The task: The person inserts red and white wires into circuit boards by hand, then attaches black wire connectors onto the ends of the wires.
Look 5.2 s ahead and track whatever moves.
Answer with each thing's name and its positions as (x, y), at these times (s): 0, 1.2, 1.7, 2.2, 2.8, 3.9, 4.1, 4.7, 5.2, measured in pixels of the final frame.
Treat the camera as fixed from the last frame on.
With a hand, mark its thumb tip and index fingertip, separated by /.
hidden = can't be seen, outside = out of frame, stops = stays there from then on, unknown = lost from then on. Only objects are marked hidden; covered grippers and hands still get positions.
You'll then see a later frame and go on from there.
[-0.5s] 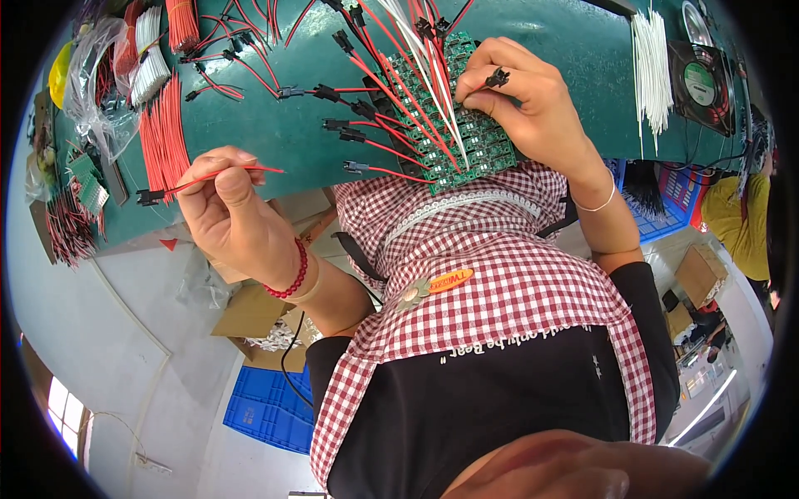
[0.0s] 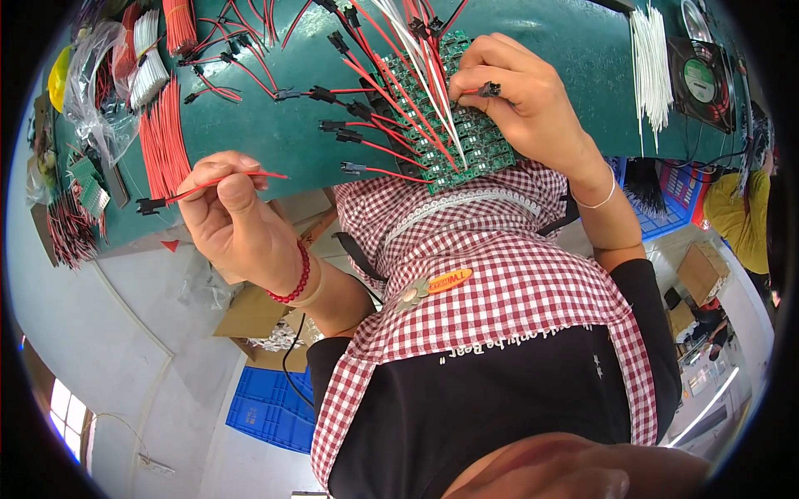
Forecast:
red and black wire with black connector: (472, 92) (439, 96) stops
red and black wire with black connector: (210, 183) (552, 98) (509, 92) (501, 101) (493, 108) (494, 86) stops
red and black wire with black connector: (250, 72) (240, 67) (260, 89) (261, 156) (337, 164) (460, 190) (521, 176) (508, 107) (485, 125)
red and black wire with black connector: (263, 61) (263, 61) (263, 61) (263, 61) (263, 61) (263, 61) (263, 61) (275, 88) (287, 164)
left hand: (229, 176)/(226, 169) (259, 66)/(239, 83) (264, 92)/(260, 97) (264, 156)/(268, 150) (356, 164)/(337, 165) (455, 198)/(445, 188) (347, 127)/(333, 114) (278, 98)/(272, 98) (300, 156)/(293, 152)
right hand: (465, 100)/(469, 89) (502, 116)/(502, 104) (479, 109)/(476, 101) (473, 117)/(475, 110) (471, 118)/(472, 112) (483, 190)/(487, 165) (494, 203)/(497, 187) (483, 132)/(481, 119) (478, 135)/(483, 126)

